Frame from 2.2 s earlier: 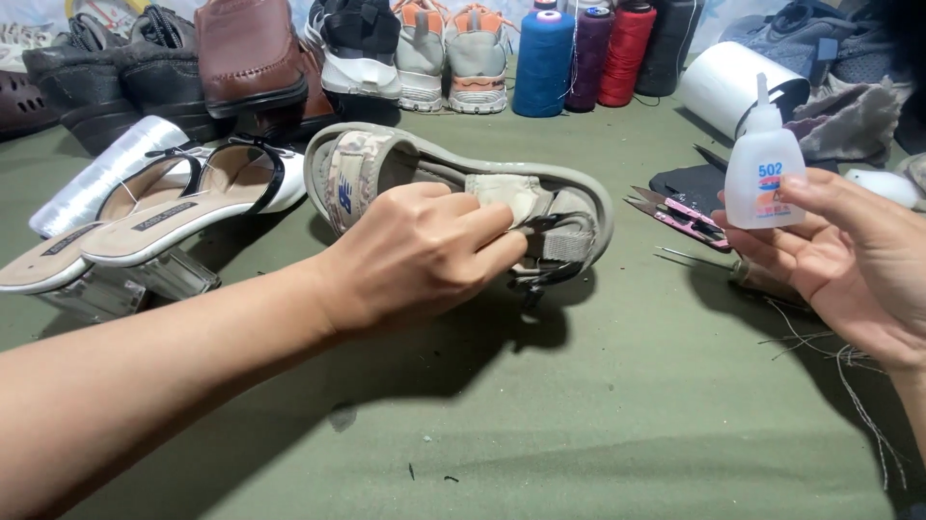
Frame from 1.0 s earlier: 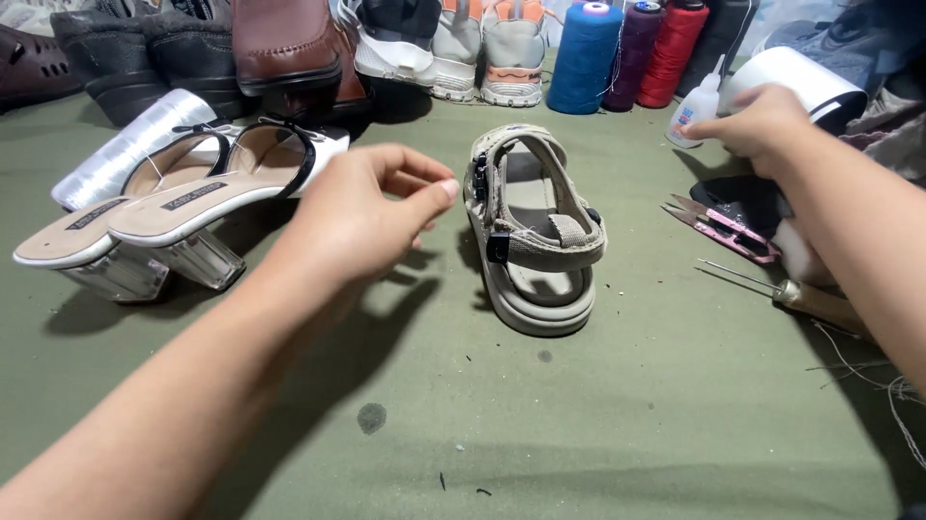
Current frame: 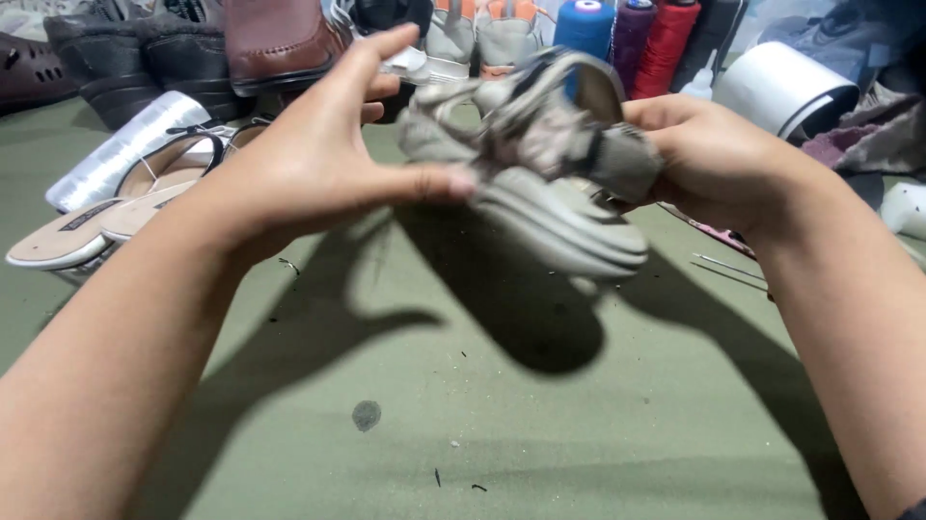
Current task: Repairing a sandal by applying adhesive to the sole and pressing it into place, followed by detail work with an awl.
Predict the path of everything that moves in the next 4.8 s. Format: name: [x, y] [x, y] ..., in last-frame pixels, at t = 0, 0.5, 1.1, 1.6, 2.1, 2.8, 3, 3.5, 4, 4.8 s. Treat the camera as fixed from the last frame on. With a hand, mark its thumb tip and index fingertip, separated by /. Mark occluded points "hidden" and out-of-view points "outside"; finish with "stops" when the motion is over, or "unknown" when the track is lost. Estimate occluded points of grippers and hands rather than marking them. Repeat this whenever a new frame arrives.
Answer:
beige strap sandal: [524, 159] [583, 79] [524, 253] [508, 243] [489, 214] [496, 237] [502, 247] [505, 246] [499, 229] [506, 222]
small 502 glue bottle: [699, 87] hidden hidden [686, 106] [745, 118] [696, 101] [701, 101] [701, 111] [720, 100] [720, 100]
left hand: [469, 190]/[414, 30] [554, 74]/[430, 125] [572, 265]/[528, 140] [563, 261]/[535, 166] [544, 227]/[507, 130] [543, 217]/[549, 243] [566, 228]/[551, 279] [562, 230]/[557, 280] [575, 321]/[521, 216] [414, 198]/[411, 217]
right hand: [606, 169]/[581, 158] [617, 114]/[602, 110] [617, 108]/[617, 107] [665, 118]/[701, 115] [720, 133]/[758, 138] [675, 114]/[714, 107] [679, 114]/[710, 112] [676, 128]/[712, 123] [714, 90]/[750, 64] [553, 232]/[555, 185]

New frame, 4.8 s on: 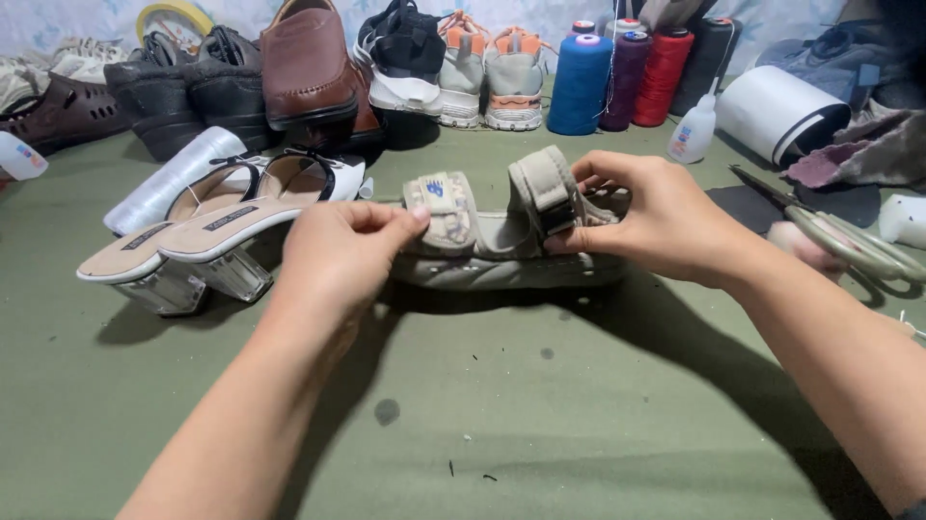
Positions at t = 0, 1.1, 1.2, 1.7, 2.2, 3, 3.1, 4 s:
beige strap sandal: [506, 234] [524, 225] [521, 220] [560, 192] [577, 185] [612, 122] [614, 104] [601, 62]
left hand: [426, 215]/[424, 233] [461, 248]/[439, 174] [461, 245]/[432, 161] [434, 193]/[427, 177] [466, 213]/[431, 95] [577, 108]/[613, 159] [585, 88]/[634, 147] [543, 50]/[590, 116]
right hand: [553, 244]/[554, 202] [598, 229]/[610, 189] [591, 215]/[619, 189] [617, 274]/[600, 283] [644, 214]/[663, 223] [763, 68]/[701, 104] [679, 140]/[678, 167] outside/[645, 11]

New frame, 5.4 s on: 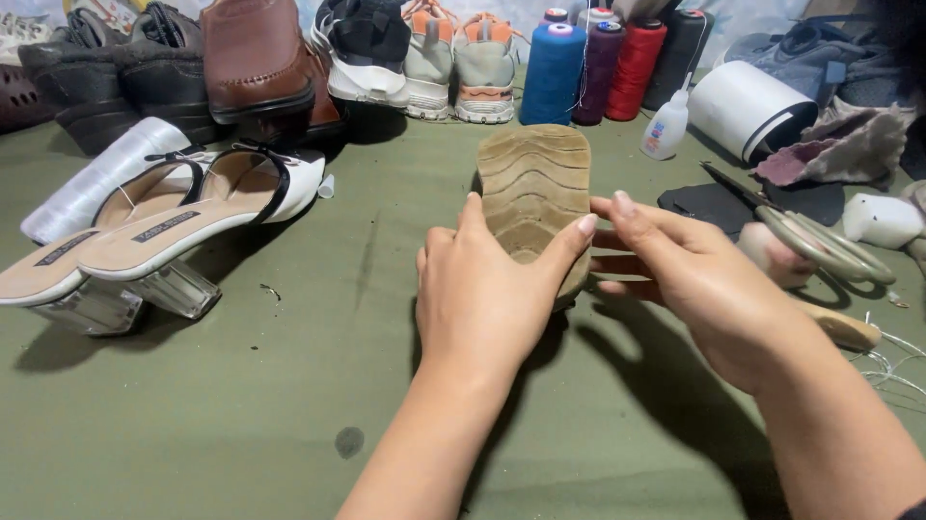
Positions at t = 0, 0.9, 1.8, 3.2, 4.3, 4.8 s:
beige strap sandal: [532, 217] [569, 232] [565, 231] [556, 215] [568, 249] [531, 216]
wooden-handled awl: [817, 321] [770, 279] [662, 192] outside [567, 178] [682, 285]
left hand: [591, 222]/[467, 200] [619, 276]/[505, 231] [487, 47]/[567, 95] [445, 88]/[449, 135] [544, 197]/[500, 225] [499, 172]/[461, 173]
right hand: [620, 205]/[583, 207] [776, 274]/[767, 270] [669, 210]/[656, 211] outside/[621, 17] [578, 191]/[561, 180] [708, 299]/[681, 269]

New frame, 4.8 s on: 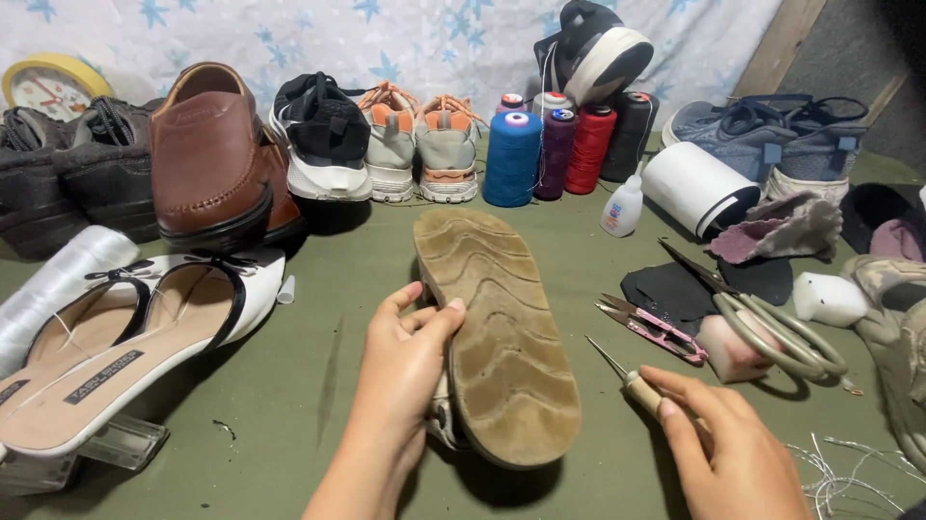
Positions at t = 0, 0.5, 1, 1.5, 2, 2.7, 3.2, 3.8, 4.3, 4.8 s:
beige strap sandal: [495, 335] [490, 336] [489, 335] [453, 301] [451, 318] [462, 333] [461, 330] [464, 332] [437, 365] [447, 350]
large gray-handled scissors: [745, 311] [745, 311] [739, 310] [729, 309] [642, 272] [637, 272] [631, 282] [629, 273] [604, 350] [622, 328]
left hand: [458, 300]/[422, 286] [454, 300]/[420, 299] [488, 304]/[407, 289] [443, 302]/[447, 231] [444, 308]/[438, 237] [452, 326]/[467, 246] [451, 325]/[456, 244] [458, 329]/[452, 245] [420, 337]/[457, 279] [459, 452]/[415, 285]
right hand: [674, 409]/[646, 371] [740, 355]/[738, 325] [765, 351]/[770, 346] [721, 392]/[722, 402] [610, 323]/[664, 264] [634, 301]/[681, 261] [623, 319]/[672, 281] [614, 333]/[648, 232] [598, 403]/[638, 333] [600, 398]/[645, 321]

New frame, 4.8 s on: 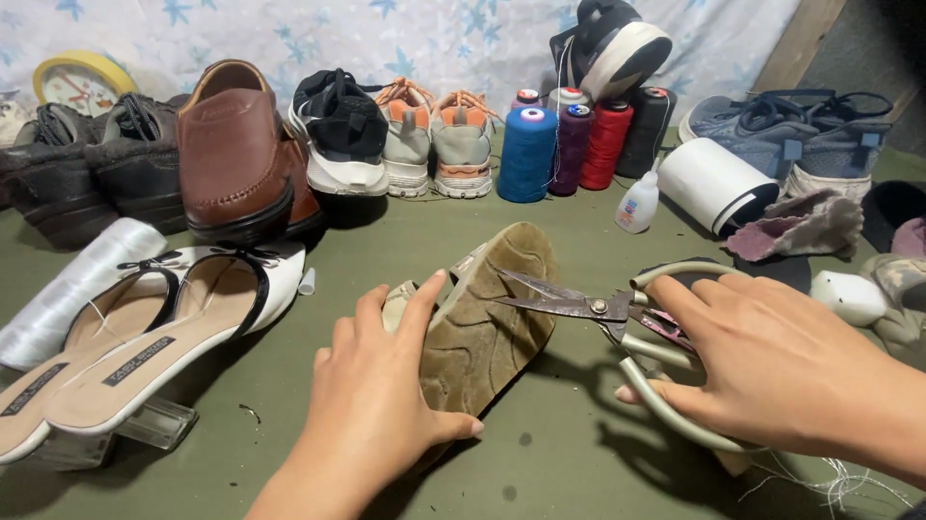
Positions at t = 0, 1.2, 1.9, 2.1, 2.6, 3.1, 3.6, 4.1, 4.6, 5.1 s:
large gray-handled scissors: [644, 321] [638, 337] [659, 337] [684, 311] [652, 292] [638, 305] [657, 313] [670, 310] [658, 325] [633, 319]
left hand: [481, 438]/[440, 276] [479, 449]/[459, 293] [481, 441]/[453, 296] [482, 442]/[456, 296] [482, 445]/[456, 298] [484, 449]/[458, 297] [487, 446]/[456, 297] [481, 446]/[451, 300] [485, 446]/[455, 299] [485, 448]/[463, 299]
right hand: [621, 389]/[667, 314] [612, 389]/[691, 348] [642, 384]/[701, 360] [658, 367]/[720, 320] [618, 351]/[682, 288] [621, 349]/[689, 309] [628, 350]/[716, 339] [642, 352]/[717, 325] [615, 349]/[699, 365] [576, 342]/[694, 367]

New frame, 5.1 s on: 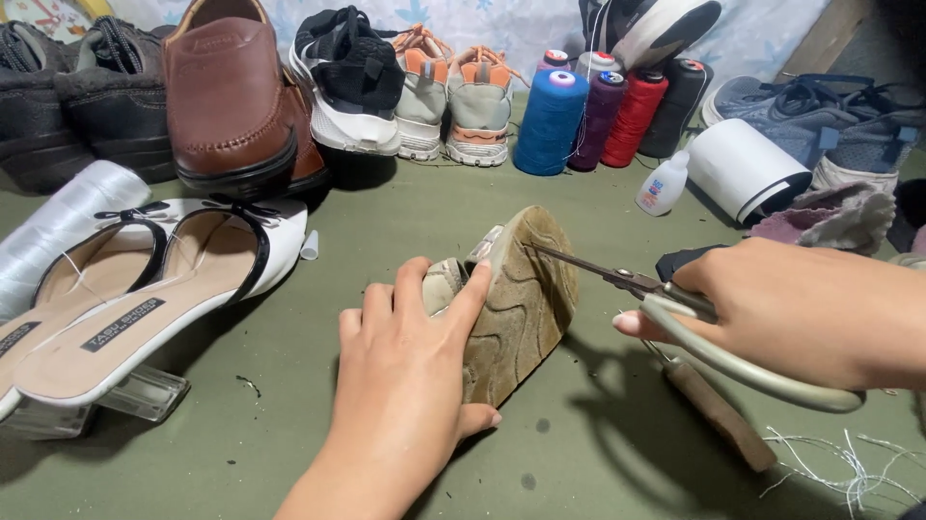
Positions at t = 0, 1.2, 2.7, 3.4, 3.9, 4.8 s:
large gray-handled scissors: [673, 300] [700, 280] [713, 328] [680, 324] [703, 315] [702, 324]
right hand: [608, 321]/[735, 354] [659, 307]/[733, 308] [676, 364]/[762, 357] [638, 356]/[741, 368] [663, 345]/[756, 365] [626, 347]/[782, 356]

